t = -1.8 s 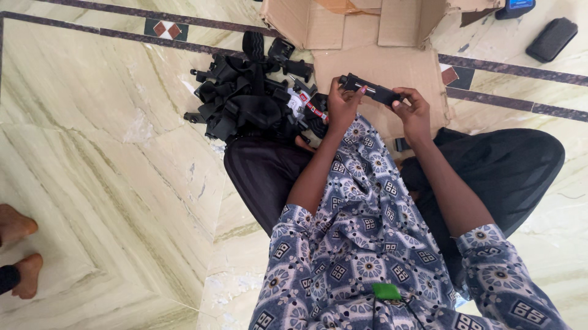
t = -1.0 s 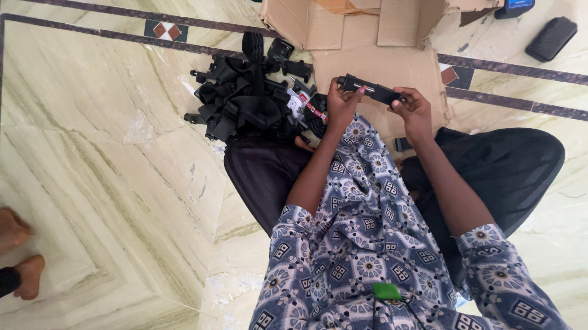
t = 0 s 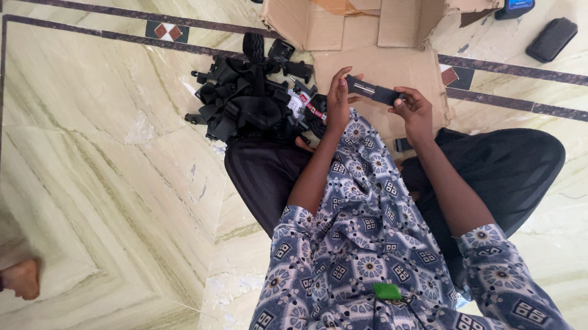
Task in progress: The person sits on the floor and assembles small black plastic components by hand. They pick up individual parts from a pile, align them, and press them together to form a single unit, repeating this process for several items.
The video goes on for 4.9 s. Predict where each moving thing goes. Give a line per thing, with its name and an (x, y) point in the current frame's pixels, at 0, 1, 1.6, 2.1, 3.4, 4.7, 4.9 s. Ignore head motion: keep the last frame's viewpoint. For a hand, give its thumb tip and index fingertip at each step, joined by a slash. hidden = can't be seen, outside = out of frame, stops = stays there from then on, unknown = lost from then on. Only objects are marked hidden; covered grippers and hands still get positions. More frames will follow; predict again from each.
black plastic phone clamp: (375, 92) (377, 91) (381, 90) (382, 92) (375, 103) (378, 105) (381, 105)
left hand: (342, 79)/(349, 68) (346, 81)/(345, 76) (350, 82)/(345, 74) (353, 85)/(348, 72) stops
right hand: (396, 101)/(396, 89) (401, 99)/(401, 88) (406, 95)/(406, 86) (413, 92)/(407, 87) (390, 102)/(387, 105) (394, 101)/(387, 104) (396, 99)/(388, 105)

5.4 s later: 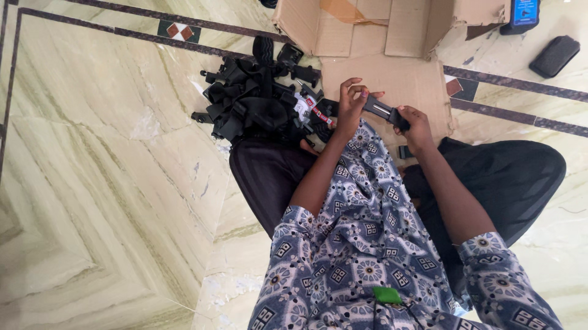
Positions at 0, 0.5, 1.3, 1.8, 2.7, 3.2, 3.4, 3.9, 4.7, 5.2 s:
left hand: (364, 91)/(360, 79) (374, 100)/(363, 81) (372, 100)/(370, 78) (375, 100)/(372, 82) (368, 98)/(368, 89) (374, 101)/(368, 90) (372, 97)/(366, 86) (371, 96)/(368, 87) (372, 100)/(372, 88) (374, 101)/(368, 78)
right hand: (402, 107)/(395, 113) (408, 105)/(401, 112) (409, 106)/(403, 112) (409, 106)/(405, 108) (408, 105)/(403, 110) (418, 101)/(411, 108) stops

